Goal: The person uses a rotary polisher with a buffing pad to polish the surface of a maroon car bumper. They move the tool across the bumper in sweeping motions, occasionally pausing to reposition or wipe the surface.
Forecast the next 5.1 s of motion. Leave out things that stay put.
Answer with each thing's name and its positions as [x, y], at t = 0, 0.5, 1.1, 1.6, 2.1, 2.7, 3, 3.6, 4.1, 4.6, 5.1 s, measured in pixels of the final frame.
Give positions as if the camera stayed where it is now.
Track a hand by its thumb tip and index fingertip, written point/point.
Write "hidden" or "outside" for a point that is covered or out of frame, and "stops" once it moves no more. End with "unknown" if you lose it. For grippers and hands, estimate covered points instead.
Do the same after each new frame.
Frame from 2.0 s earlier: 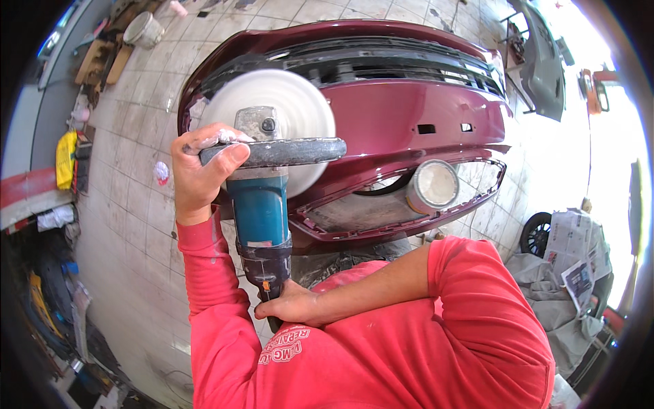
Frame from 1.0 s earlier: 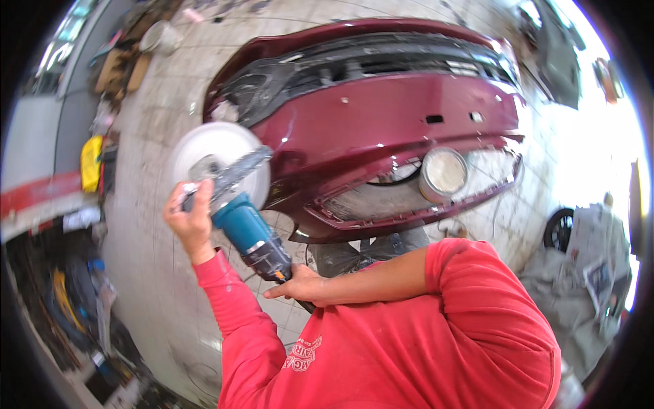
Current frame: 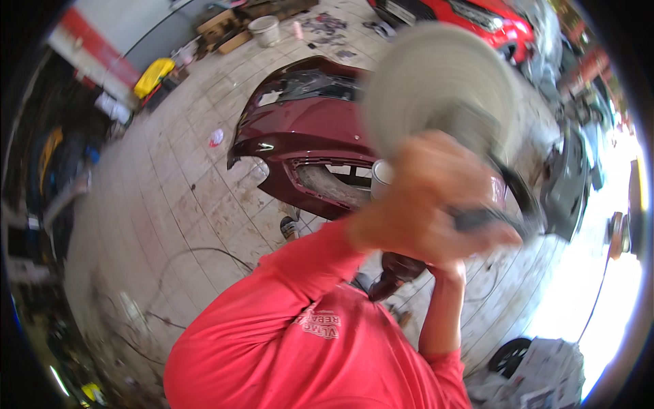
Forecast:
teal rotary polisher with buffing pad: [445, 169] [522, 348] [489, 374] [484, 363] [471, 298] [423, 277] [422, 274] [415, 298] [421, 302] [414, 308] [446, 301]
white can with yellow stripe: [381, 178] [379, 175] [377, 171] [347, 79] [343, 77] [343, 75] [340, 75] [339, 75] [340, 72] [334, 67] [334, 67]
left hand: [494, 246]/[488, 204] [395, 211]/[414, 164] [368, 182]/[389, 151] [345, 85]/[356, 62] [350, 77]/[355, 57] [354, 74]/[342, 63] [343, 75]/[338, 63] [346, 68]/[340, 56] [344, 63]/[341, 48] [367, 124]/[369, 114] [394, 132]/[385, 115]
right hand: [430, 263]/[432, 216] [496, 361]/[513, 328] [455, 380]/[477, 351] [444, 368]/[468, 339] [401, 310]/[438, 300] [365, 296]/[401, 286] [361, 286]/[395, 279] [362, 309]/[392, 308] [381, 320]/[401, 315] [378, 320]/[394, 316] [424, 317]/[430, 312]

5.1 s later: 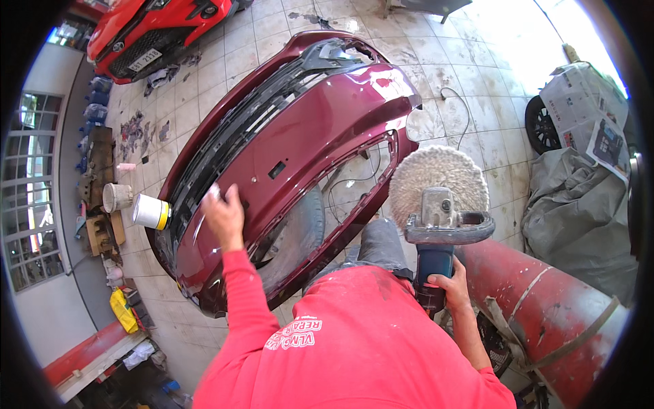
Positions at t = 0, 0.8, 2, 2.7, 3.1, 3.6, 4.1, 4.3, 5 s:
teal rotary polisher with buffing pad: [436, 235] [469, 193] [456, 213] [482, 188] [453, 166] [228, 285] [221, 289] [230, 273] [316, 182]
left hand: [233, 186]/[214, 185] [262, 240]/[245, 233] [258, 275]/[229, 274] [318, 144]/[298, 134] [231, 268]/[215, 268] [196, 287]/[186, 283] [190, 300]/[187, 299] [194, 279]/[190, 281] [302, 159]/[283, 153]
right hand: [430, 278]/[434, 255] [476, 227]/[471, 218] [465, 256]/[462, 239] [488, 224]/[486, 221] [474, 200]/[455, 206] [251, 303]/[253, 277] [255, 289]/[274, 270] [327, 282]/[325, 248] [399, 229]/[397, 218]

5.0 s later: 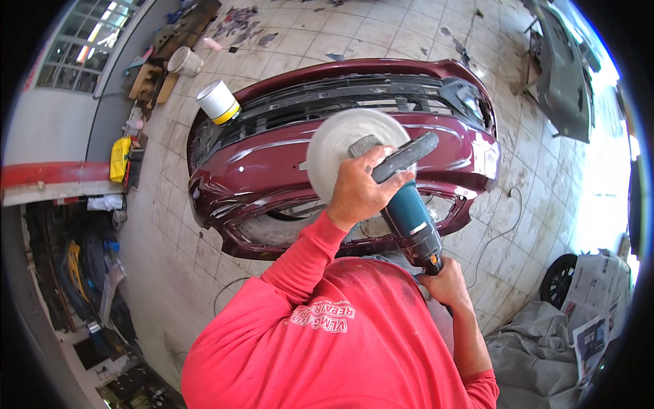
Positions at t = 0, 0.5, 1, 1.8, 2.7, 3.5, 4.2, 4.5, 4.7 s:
teal rotary polisher with buffing pad: [393, 194] [266, 185] [449, 177] [302, 178] [307, 194] [310, 182] [399, 170] [301, 184] [234, 198]
maroon car bumper: [342, 151] [342, 151] [342, 151] [342, 151] [350, 167] [351, 161] [309, 157] stops
left hand: [407, 173]/[393, 154] [245, 162]/[236, 154] [474, 160]/[475, 136] [284, 160]/[276, 134] [281, 202]/[260, 175] [294, 187]/[280, 156] [390, 154]/[391, 119] [278, 173]/[273, 145] [215, 196]/[209, 176]
right hand: [420, 276]/[423, 266] [346, 246]/[352, 235] [458, 269]/[460, 267] [372, 247]/[377, 234] [461, 98]/[472, 111] [468, 101]/[473, 99] [445, 247]/[454, 247] [369, 243]/[386, 230] [303, 248]/[322, 223]

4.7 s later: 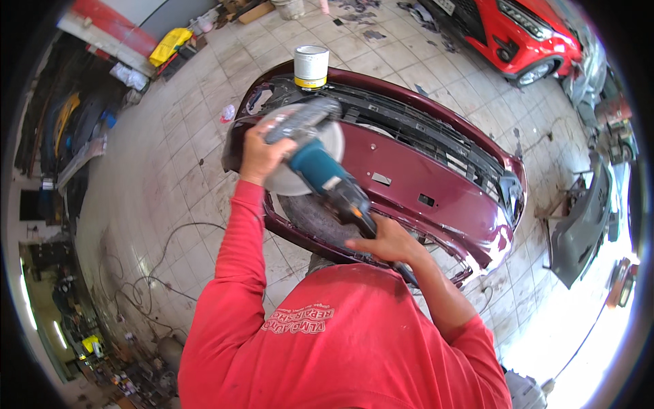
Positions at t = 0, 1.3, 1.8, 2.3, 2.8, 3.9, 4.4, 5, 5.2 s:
teal rotary polisher with buffing pad: [309, 160] [344, 176] [323, 163] [468, 236] [405, 203] [306, 169] [353, 171] [298, 146] [377, 174]
left hand: [291, 144]/[294, 121] [338, 145]/[330, 134] [306, 131]/[302, 115] [497, 226]/[502, 209] [423, 178]/[425, 153] [287, 137]/[285, 123] [353, 137]/[350, 119] [276, 112]/[277, 102] [373, 135]/[372, 118]
right hand: [349, 246]/[365, 231] [383, 266]/[391, 243] [367, 257]/[375, 239] [437, 320]/[443, 312] [414, 294]/[418, 281] [378, 248]/[379, 233] [400, 270]/[403, 257] [349, 234]/[354, 223] [398, 273]/[402, 259]

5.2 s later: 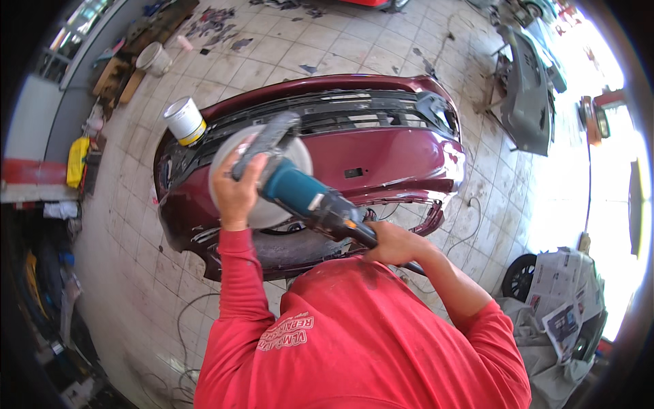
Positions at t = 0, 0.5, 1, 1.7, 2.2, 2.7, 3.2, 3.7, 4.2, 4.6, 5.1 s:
teal rotary polisher with buffing pad: [284, 186] [339, 184] [215, 214] [414, 207] [353, 201] [346, 184] [446, 165] [425, 165] [443, 165] [439, 174] [425, 199]
left hand: [256, 157]/[249, 140] [338, 152]/[331, 131] [180, 198]/[176, 185] [443, 188]/[441, 168] [358, 180]/[351, 155] [332, 151]/[321, 134] [465, 143]/[457, 129] [446, 143]/[436, 127] [462, 141]/[454, 128] [458, 153]/[450, 138] [452, 178]/[441, 157]
right hand: [363, 256]/[360, 240] [389, 266]/[390, 251] [307, 257]/[301, 245] [418, 293]/[412, 279] [392, 277]/[388, 264] [400, 251]/[392, 238] [460, 243]/[452, 233] [448, 243]/[436, 232] [456, 242]/[446, 231] [452, 249]/[442, 239] [439, 262]/[430, 253]

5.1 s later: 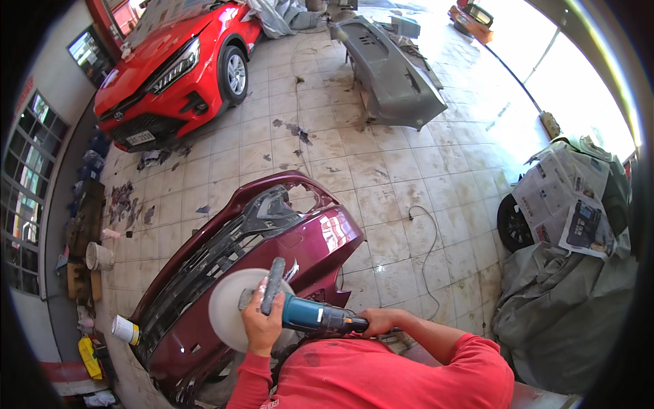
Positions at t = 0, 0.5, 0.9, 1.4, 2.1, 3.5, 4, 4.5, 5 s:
teal rotary polisher with buffing pad: [290, 311] [326, 285] [261, 327] [184, 384] [249, 326] [246, 323] [192, 363] [168, 400] [189, 370]
left hand: [282, 293]/[267, 277] [333, 264]/[319, 247] [244, 319]/[232, 302] [161, 388]/[157, 381] [223, 318]/[220, 301] [220, 311]/[210, 299] [166, 367]/[165, 362] [155, 407]/[156, 404] [163, 373]/[162, 367]
right hand: [363, 338]/[352, 333] [381, 338]/[368, 328] [340, 358]/[331, 348] [251, 385]/[247, 380] [332, 361]/[332, 352] [331, 356]/[328, 346] [267, 375]/[265, 361] [208, 400]/[207, 388] [262, 377]/[258, 363]

